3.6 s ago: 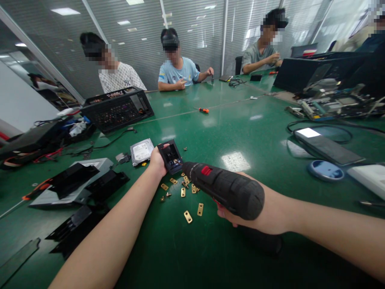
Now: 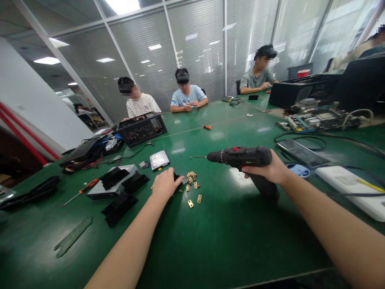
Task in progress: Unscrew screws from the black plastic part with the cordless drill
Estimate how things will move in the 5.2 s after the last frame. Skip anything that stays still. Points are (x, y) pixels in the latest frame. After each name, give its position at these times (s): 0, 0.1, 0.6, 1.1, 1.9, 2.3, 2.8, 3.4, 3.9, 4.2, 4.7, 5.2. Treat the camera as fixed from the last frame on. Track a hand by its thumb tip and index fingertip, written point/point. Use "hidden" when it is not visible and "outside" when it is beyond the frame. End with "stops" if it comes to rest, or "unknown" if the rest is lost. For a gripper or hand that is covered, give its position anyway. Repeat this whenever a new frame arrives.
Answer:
black cordless drill: (248, 160) (248, 160) (241, 166) (241, 165) (245, 160) (246, 157) (247, 154) (251, 155) (248, 157) (242, 162) (237, 170) (238, 158)
black plastic housing: (175, 180) (170, 179) (171, 173) (150, 188) (96, 236) stops
black plastic housing: (112, 177) (112, 177) (112, 177) (112, 177) (112, 177) (121, 173) (135, 201) (163, 178) (172, 160) (178, 162) (181, 166) (182, 167)
left hand: (183, 177)/(176, 176) (181, 175)/(170, 176) (178, 170)/(169, 170) (150, 180)/(147, 178) (111, 204)/(85, 204) (131, 169)/(115, 175) (131, 190)/(132, 191) (158, 169)/(163, 169) (164, 154)/(172, 153) (166, 153)/(180, 156) (174, 156)/(180, 155) (179, 156)/(183, 156)
right hand: (242, 171)/(242, 165) (241, 171)/(242, 165) (236, 177)/(236, 171) (236, 177)/(235, 171) (237, 170)/(239, 165) unknown

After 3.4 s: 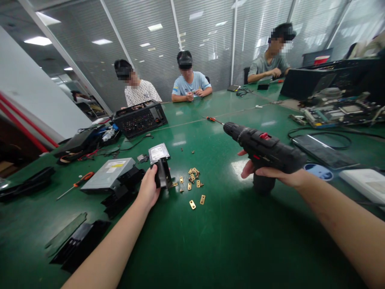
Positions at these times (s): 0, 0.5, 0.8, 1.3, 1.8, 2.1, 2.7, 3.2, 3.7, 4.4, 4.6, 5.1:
black cordless drill: (266, 153) (263, 155) (257, 162) (250, 171) (251, 156) (252, 156) (253, 164) (241, 176) (235, 177) (227, 178) (224, 177) (224, 174)
black plastic housing: (162, 173) (172, 154) (177, 156) (180, 159) (181, 161) (182, 162) (177, 160) (179, 159) (178, 159) (180, 159) stops
left hand: (156, 164)/(162, 164) (163, 147)/(172, 147) (165, 146)/(181, 149) (174, 150)/(181, 149) (180, 150)/(184, 150) (180, 147)/(185, 150) (166, 142)/(178, 148) (166, 144)/(180, 148) stops
right hand: (253, 172)/(242, 155) (248, 178)/(239, 159) (243, 184)/(233, 167) (237, 193)/(226, 174) (240, 174)/(233, 169) (242, 174)/(234, 169) (242, 186)/(231, 174) (231, 200)/(218, 174) unknown

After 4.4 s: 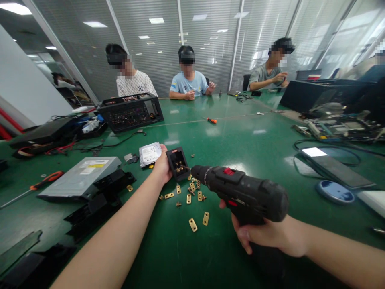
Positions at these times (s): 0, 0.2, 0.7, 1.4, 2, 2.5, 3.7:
black cordless drill: (244, 195) (239, 193) (239, 190) (240, 197) (237, 195) (236, 193) (222, 199)
black plastic housing: (179, 164) (181, 165) (181, 164) (181, 164) (181, 165) (182, 165) (186, 158)
left hand: (162, 142)/(180, 151) (164, 142)/(181, 151) (163, 144)/(180, 152) (162, 146)/(182, 152) (162, 144)/(181, 151) (164, 143)/(183, 151) (184, 147)/(188, 149)
right hand: (232, 240)/(219, 210) (232, 240)/(216, 211) (231, 233)/(217, 207) (230, 241)/(234, 239) (227, 239)/(235, 240) (226, 234)/(216, 211) (210, 248)/(214, 217)

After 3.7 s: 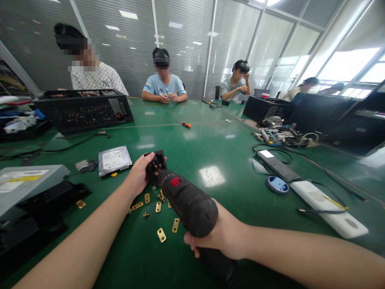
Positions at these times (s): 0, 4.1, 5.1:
black cordless drill: (189, 205) (196, 204) (202, 200)
left hand: (154, 152)/(160, 155) (104, 120)/(120, 128) (153, 150)/(161, 157)
right hand: (172, 261)/(181, 224) (184, 246)/(194, 235) (185, 246)/(195, 231)

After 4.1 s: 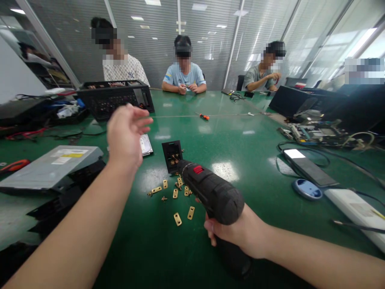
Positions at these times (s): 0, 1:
black cordless drill: (214, 195) (221, 192)
left hand: (131, 106)/(144, 115) (173, 139)/(179, 147)

